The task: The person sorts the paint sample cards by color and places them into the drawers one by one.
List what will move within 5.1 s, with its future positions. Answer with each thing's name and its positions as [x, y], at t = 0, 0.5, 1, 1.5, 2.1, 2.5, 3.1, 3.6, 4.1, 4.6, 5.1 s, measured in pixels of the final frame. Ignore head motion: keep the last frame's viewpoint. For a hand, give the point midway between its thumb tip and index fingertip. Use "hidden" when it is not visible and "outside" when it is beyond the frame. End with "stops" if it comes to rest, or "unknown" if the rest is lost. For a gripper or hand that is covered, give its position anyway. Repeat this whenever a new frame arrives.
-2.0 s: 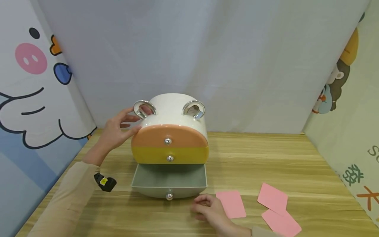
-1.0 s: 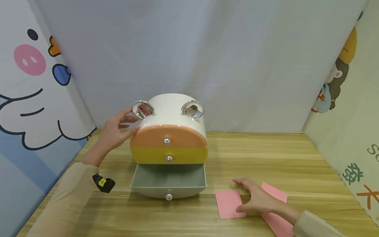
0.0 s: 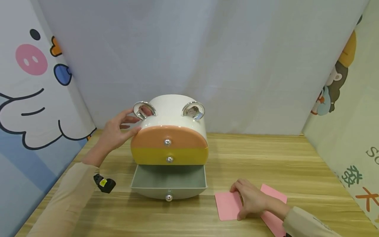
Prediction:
pink paint sample card: [229, 205] [230, 202] [231, 187] [211, 170] [193, 169] [188, 174] [172, 183] stops
right hand: [229, 200] [229, 190] [232, 173] [216, 159] [201, 159] [195, 164] [194, 165] [222, 158] [251, 163] [265, 190] [266, 195]

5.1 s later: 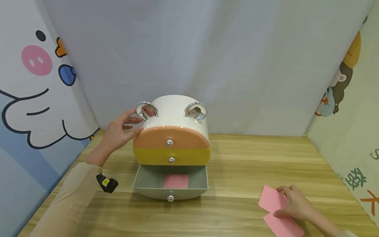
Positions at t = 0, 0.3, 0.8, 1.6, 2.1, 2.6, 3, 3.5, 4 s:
pink paint sample card: [273, 200] [273, 201] [267, 195] [231, 172] [206, 169] [193, 173] [190, 177] [180, 181] [180, 181]
right hand: [268, 197] [268, 190] [265, 181] [230, 157] [209, 155] [198, 159] [194, 165] [194, 166] [218, 164]

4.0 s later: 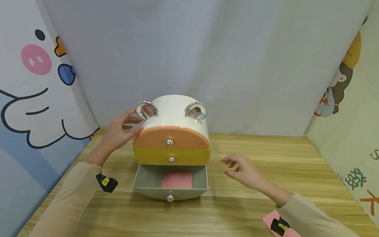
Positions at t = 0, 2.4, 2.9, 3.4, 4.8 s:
pink paint sample card: [281, 224] [278, 220] [269, 202] [247, 178] [191, 178]
right hand: [218, 164] [277, 208] [267, 188] [244, 163] [195, 165]

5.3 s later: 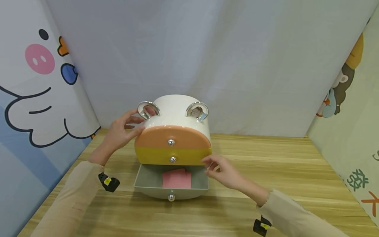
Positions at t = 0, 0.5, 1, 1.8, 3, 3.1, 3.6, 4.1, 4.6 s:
gray-green drawer with silver knob: [172, 184] [172, 184] [172, 184] [171, 183] [174, 175] [174, 174] stops
right hand: [200, 166] [184, 194] [172, 199] [169, 192] [172, 178] [172, 176] stops

